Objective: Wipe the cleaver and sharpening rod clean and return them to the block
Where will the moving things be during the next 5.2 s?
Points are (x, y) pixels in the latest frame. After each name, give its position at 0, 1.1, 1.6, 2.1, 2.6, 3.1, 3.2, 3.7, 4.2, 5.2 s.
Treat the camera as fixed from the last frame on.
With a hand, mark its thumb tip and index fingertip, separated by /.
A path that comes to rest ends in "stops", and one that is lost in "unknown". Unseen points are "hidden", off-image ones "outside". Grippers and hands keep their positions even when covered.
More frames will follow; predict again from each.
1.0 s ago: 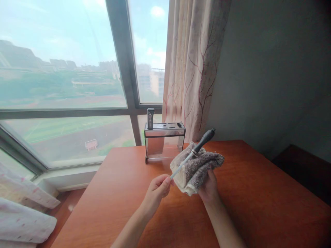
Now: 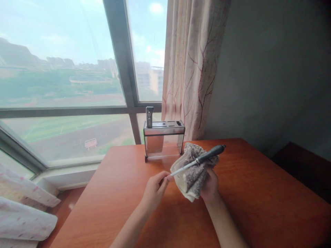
black-handled sharpening rod: (194, 163) (192, 164) (192, 165) (195, 171) (190, 163) (191, 163) (190, 163) (185, 156) (183, 157) (180, 156)
fluffy grey and cream towel: (193, 171) (193, 171) (192, 172) (194, 179) (196, 167) (201, 167) (202, 164) (194, 155) (196, 149) (185, 158)
right hand: (204, 165)/(200, 162) (202, 167)/(198, 165) (199, 168)/(195, 166) (202, 166)/(194, 170) (202, 166)/(200, 161) (205, 164)/(204, 159) (209, 165)/(208, 160) (196, 151)/(197, 146) (210, 143)/(201, 140) (195, 152)/(189, 149)

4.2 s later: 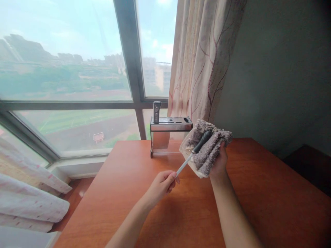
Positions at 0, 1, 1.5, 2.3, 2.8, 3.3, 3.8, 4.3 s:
black-handled sharpening rod: (191, 155) (188, 153) (195, 166) (183, 154) (194, 161) (181, 151) (194, 160) (182, 151)
fluffy grey and cream towel: (205, 147) (193, 156) (191, 155) (188, 153) (204, 150) (187, 154) (206, 150) (190, 156)
left hand: (177, 173)/(179, 184) (174, 170)/(175, 178) (183, 177)/(186, 189) (173, 170)/(175, 171) (181, 176)/(183, 183) (173, 168)/(173, 175) (183, 177)/(180, 178) (175, 169)/(174, 175)
right hand: (222, 142)/(211, 138) (204, 150)/(198, 147) unknown

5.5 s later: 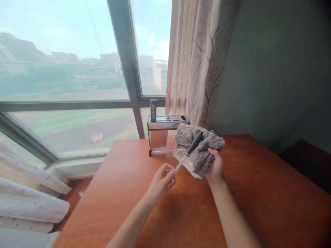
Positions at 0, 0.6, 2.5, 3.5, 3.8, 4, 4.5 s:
black-handled sharpening rod: (185, 156) (182, 157) (188, 173) (188, 166) (185, 160) (179, 155) (181, 157)
fluffy grey and cream towel: (199, 149) (188, 154) (200, 153) (187, 157) (185, 158) (184, 158) (181, 161)
left hand: (176, 170)/(174, 173) (176, 169)/(177, 179) (182, 178)/(185, 189) (182, 179)/(188, 189) (179, 175)/(184, 183) (175, 171)/(180, 178) (178, 170)/(177, 181)
right hand: (209, 149)/(206, 143) (197, 153)/(193, 151) (208, 146)/(204, 139) (208, 146)/(190, 147) unknown

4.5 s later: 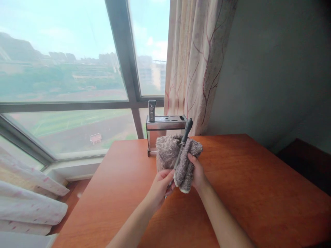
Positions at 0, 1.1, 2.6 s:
black-handled sharpening rod: (178, 157) (178, 151) (178, 148)
fluffy grey and cream towel: (179, 161) (172, 164) (173, 175)
left hand: (175, 170)/(175, 181) (175, 171)/(178, 175) (184, 139)/(183, 137)
right hand: (188, 153)/(182, 156) (176, 158)/(174, 155) (177, 164)/(174, 156)

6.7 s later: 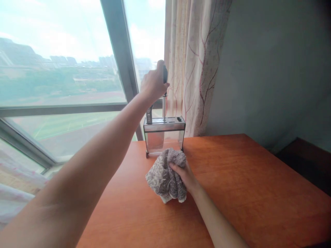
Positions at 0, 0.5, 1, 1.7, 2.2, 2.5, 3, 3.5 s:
black-handled sharpening rod: (164, 103) (165, 117) (164, 120) (164, 124) stops
fluffy grey and cream towel: (167, 175) (166, 175) (166, 176) (172, 173) (163, 176) (165, 178) (166, 181) (166, 183)
left hand: (167, 86)/(165, 68) (167, 107)/(168, 97) (166, 111)/(166, 106) (159, 164)/(165, 165) (155, 167)/(154, 162) (154, 176)/(153, 166) (146, 190)/(150, 189) (154, 208)/(167, 189)
right hand: (171, 164)/(169, 159) (170, 164)/(168, 161) (169, 165)/(168, 160) (183, 157)/(174, 160) (174, 167)/(176, 156) (177, 171)/(177, 161) (191, 181)/(187, 183) (183, 203)/(175, 191)

